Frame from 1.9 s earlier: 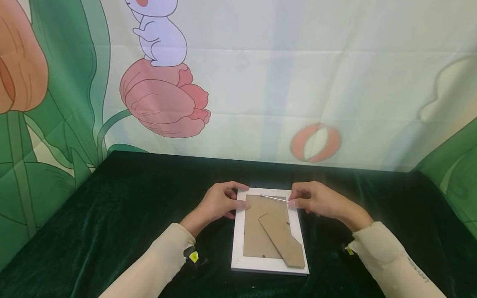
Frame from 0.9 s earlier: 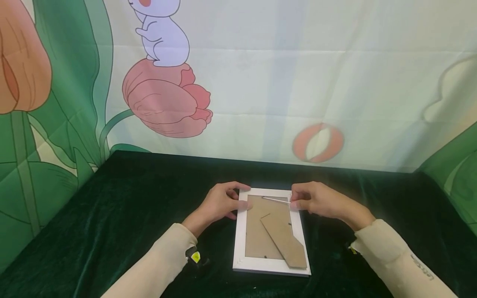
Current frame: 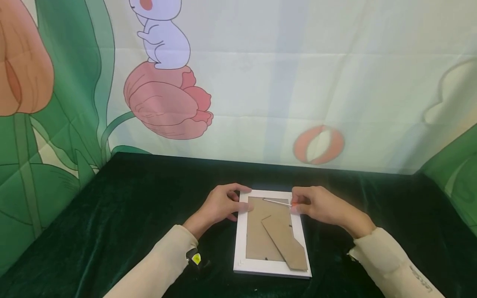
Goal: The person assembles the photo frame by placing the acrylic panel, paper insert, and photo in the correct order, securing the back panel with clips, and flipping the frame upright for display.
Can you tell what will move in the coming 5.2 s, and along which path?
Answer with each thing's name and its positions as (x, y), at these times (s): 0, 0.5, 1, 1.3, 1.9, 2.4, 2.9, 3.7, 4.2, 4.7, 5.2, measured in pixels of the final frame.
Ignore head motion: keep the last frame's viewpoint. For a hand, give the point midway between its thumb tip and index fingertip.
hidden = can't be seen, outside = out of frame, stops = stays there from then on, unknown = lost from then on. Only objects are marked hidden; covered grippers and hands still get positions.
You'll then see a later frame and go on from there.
orange-handled screwdriver: (292, 205) (293, 206) (292, 206) (289, 213) (284, 220) (282, 227) (282, 227) (281, 226) (281, 228) stops
right hand: (288, 205) (287, 203) (287, 203) (285, 209) (280, 216) (278, 223) (279, 224) (279, 223) (279, 225) (279, 228) (280, 229)

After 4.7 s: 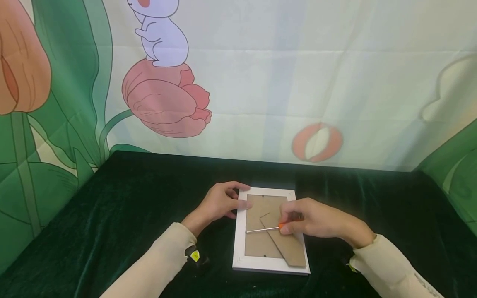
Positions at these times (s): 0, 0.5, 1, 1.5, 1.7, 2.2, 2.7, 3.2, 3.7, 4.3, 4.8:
orange-handled screwdriver: (280, 227) (281, 228) (281, 228) (282, 229) (282, 229) (282, 230) (283, 231) (283, 230) (284, 227) (298, 243) (303, 248)
right hand: (278, 225) (279, 226) (279, 226) (279, 227) (280, 228) (280, 229) (279, 229) (279, 227) (281, 222) (294, 236) (298, 240)

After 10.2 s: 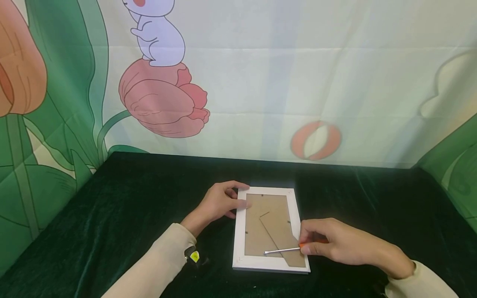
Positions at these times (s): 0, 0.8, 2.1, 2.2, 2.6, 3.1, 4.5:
orange-handled screwdriver: (301, 248) (302, 248) (301, 230) (302, 226) (305, 216) (313, 193) (315, 180)
right hand: (296, 243) (296, 243) (295, 226) (296, 223) (300, 213) (308, 191) (308, 179)

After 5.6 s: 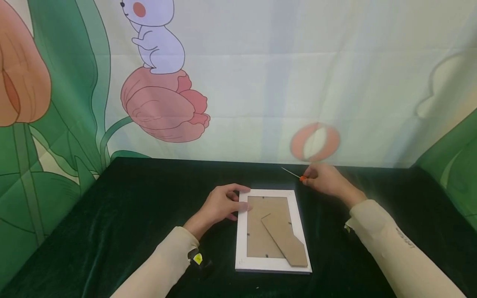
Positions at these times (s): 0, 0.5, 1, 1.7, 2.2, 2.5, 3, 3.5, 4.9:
white photo frame with brown backing: (271, 229) (271, 229) (271, 229) (270, 228) (270, 221) (271, 217) (269, 216) (268, 215) (279, 219)
left hand: (249, 194) (249, 194) (244, 194) (242, 201) (243, 186) (245, 180) (248, 175) (250, 172) (262, 178)
right hand: (299, 177) (296, 175) (291, 194) (289, 200) (287, 200) (284, 199) (280, 198) (278, 190) (273, 185)

